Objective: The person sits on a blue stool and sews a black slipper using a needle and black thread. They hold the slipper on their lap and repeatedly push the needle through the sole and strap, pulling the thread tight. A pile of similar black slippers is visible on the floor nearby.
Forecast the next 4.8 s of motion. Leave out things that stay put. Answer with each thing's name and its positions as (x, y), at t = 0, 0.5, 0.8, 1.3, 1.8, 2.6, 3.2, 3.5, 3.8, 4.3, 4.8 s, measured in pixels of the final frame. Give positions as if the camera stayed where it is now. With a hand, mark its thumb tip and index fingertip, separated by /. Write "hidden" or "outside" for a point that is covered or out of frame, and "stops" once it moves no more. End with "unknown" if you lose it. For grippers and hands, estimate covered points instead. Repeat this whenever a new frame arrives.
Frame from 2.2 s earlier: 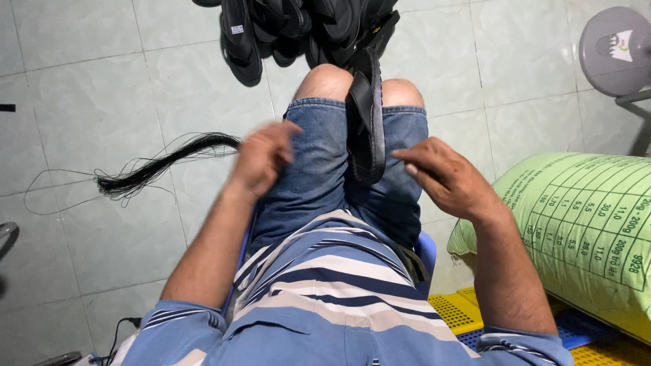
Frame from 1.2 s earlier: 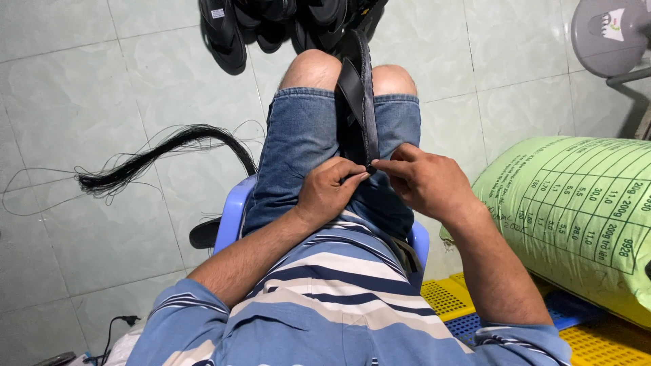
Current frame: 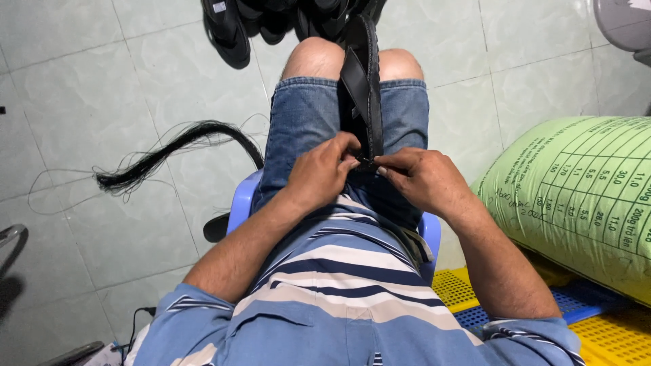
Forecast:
sewing awl needle with brass handle: (376, 164) (413, 172) (400, 172) (362, 166) (376, 165) (397, 164) (382, 161) (375, 160) (377, 159) stops
black thread strand: (365, 163) (360, 163) (356, 163) (351, 163) hidden hidden hidden hidden hidden hidden hidden
left hand: (358, 164)/(359, 145) (365, 161)/(377, 147) (355, 179)/(357, 143) (350, 171)/(354, 157) (346, 169)/(349, 164) (353, 162)/(360, 147) (275, 131)/(283, 133) (357, 171)/(352, 156) (362, 170)/(363, 163) (371, 170)/(374, 165) (366, 175)/(364, 171)
right hand: (383, 170)/(377, 159) (422, 181)/(406, 164) (377, 174)/(378, 169) (361, 170)/(360, 164) (389, 165)/(390, 140) (379, 164)/(379, 160) (396, 162)/(384, 147) (389, 169)/(373, 157) (394, 167)/(375, 158) (395, 168)/(383, 159) (393, 171)/(383, 160)

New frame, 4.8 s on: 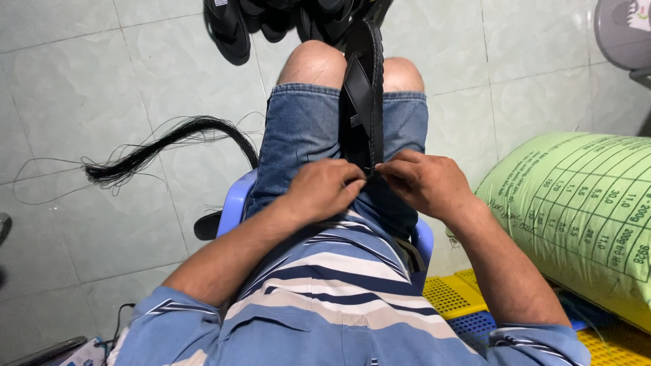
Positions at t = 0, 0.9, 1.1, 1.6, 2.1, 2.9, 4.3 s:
sewing awl needle with brass handle: (377, 171) (397, 181) (402, 183) (399, 173) (391, 177) (403, 175) (492, 151)
black thread strand: hidden hidden hidden hidden (357, 192) hidden (443, 134)
left hand: (363, 184)/(361, 179) (363, 165)/(377, 153) (357, 161)/(369, 150) (347, 185)/(337, 169) (341, 195)/(344, 189) (357, 181)/(358, 160) (344, 162)/(353, 150)
right hand: (391, 181)/(381, 170) (411, 196)/(388, 171) (396, 193)/(392, 160) (384, 171)/(382, 169) (373, 173)/(379, 172) (383, 172)/(388, 159) (489, 130)/(490, 129)

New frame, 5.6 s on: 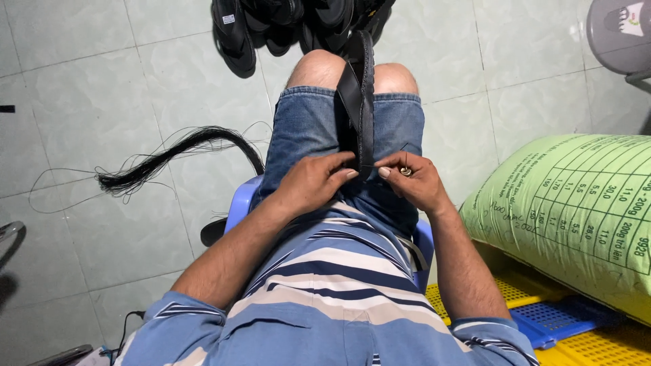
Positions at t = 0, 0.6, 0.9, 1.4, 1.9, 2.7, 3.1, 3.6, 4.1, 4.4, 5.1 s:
sewing awl needle with brass handle: (400, 170) (398, 180) (395, 146) (371, 162) hidden hidden hidden hidden (400, 178) (392, 173) (458, 167)
left hand: (352, 169)/(356, 151) (336, 167)/(341, 148) (313, 171)/(315, 159) (358, 177)/(356, 161) (360, 171)/(358, 166) (367, 174)/(369, 169) (369, 178)/(375, 172) (359, 171)/(373, 155) (351, 165)/(362, 148) (347, 168)/(352, 148) (353, 171)/(357, 163)
right hand: (382, 171)/(379, 164) (381, 182)/(380, 181) (389, 154)/(381, 132) (384, 172)/(371, 161) (389, 169)/(370, 160) (389, 180)/(376, 168) (387, 182)/(373, 171) (387, 184)/(371, 165) (385, 186)/(386, 147) (375, 174)/(378, 154) (432, 167)/(429, 165)

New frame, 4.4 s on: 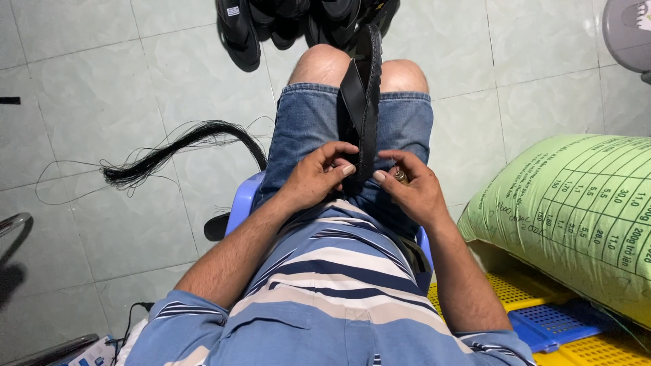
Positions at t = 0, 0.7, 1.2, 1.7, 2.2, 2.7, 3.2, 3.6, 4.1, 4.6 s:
black flip-flop slipper: (361, 100) (354, 101) (344, 107) (339, 98) (336, 94) (333, 95) (336, 95) stops
sewing awl needle with brass handle: (396, 174) (464, 170) (395, 162) (329, 154) (334, 152) hidden hidden hidden (337, 152) (353, 162)
left hand: (349, 168)/(355, 148) (356, 171)/(360, 163) (357, 198)/(330, 145) (319, 175)/(308, 149) (327, 174)/(315, 151) (327, 171)/(314, 145) (329, 171)/(320, 146) (321, 166)/(319, 145) (318, 163)/(318, 143) (320, 167)/(322, 147)
right hand: (378, 175)/(382, 154) (437, 170)/(434, 167) (393, 171)/(383, 148) (340, 161)/(333, 148) (346, 162)/(335, 154) (340, 158)/(328, 148) (347, 164)/(333, 154) (345, 166)/(331, 154) (340, 157)/(331, 150) (346, 164)/(337, 159)

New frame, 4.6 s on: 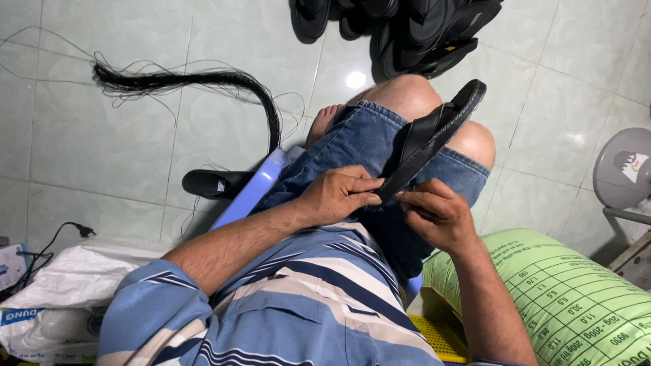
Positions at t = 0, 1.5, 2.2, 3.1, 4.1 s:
black flip-flop slipper: (428, 140) (430, 142) (446, 157) (450, 157) (438, 161)
sewing awl needle with brass handle: (413, 207) (412, 202) (401, 197) hidden hidden
left hand: (378, 196)/(388, 178) (381, 199)/(385, 181) (350, 221)/(352, 213) (367, 194)/(379, 188) (373, 205)/(388, 190)
right hand: (403, 205)/(399, 197) (399, 196)/(409, 193) (402, 202)/(403, 195) (392, 202)/(392, 194) (399, 225)/(393, 203)

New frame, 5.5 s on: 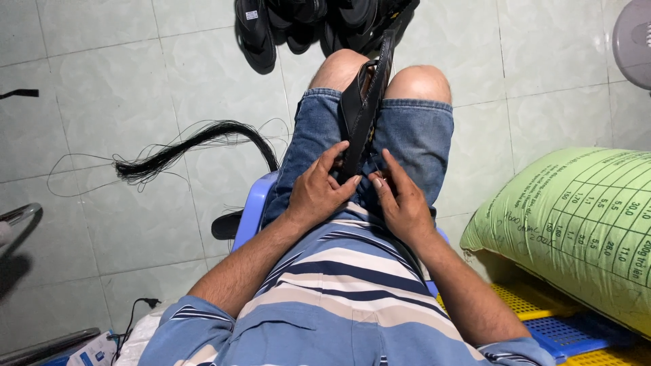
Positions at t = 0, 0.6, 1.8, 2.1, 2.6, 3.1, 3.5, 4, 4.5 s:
black flip-flop slipper: (366, 107) (371, 104) (346, 84) (346, 84) (346, 84) (346, 84) (346, 84) (346, 84) (387, 111)
sewing awl needle with brass handle: (381, 176) hidden (507, 148) (468, 146) (494, 111) (454, 130) (418, 147) (407, 158) (397, 169)
black thread strand: hidden hidden hidden (217, 120) (231, 102) (291, 75) (390, 143) (164, 61) (384, 178)
left hand: (356, 179)/(346, 141) (372, 178)/(356, 152) (242, 136)/(240, 115) (222, 129)/(225, 116) (231, 96)/(232, 100) (279, 73)/(289, 64) (316, 136)/(316, 87) (147, 88)/(149, 75) (380, 182)/(377, 173)
right hand: (378, 182)/(385, 149) (395, 162)/(382, 171) (493, 133)/(490, 134) (451, 138)/(452, 139) (476, 97)/(475, 108) (344, 119)/(337, 119) (398, 146)/(398, 150) (446, 148)/(448, 152) (405, 178)/(397, 167)

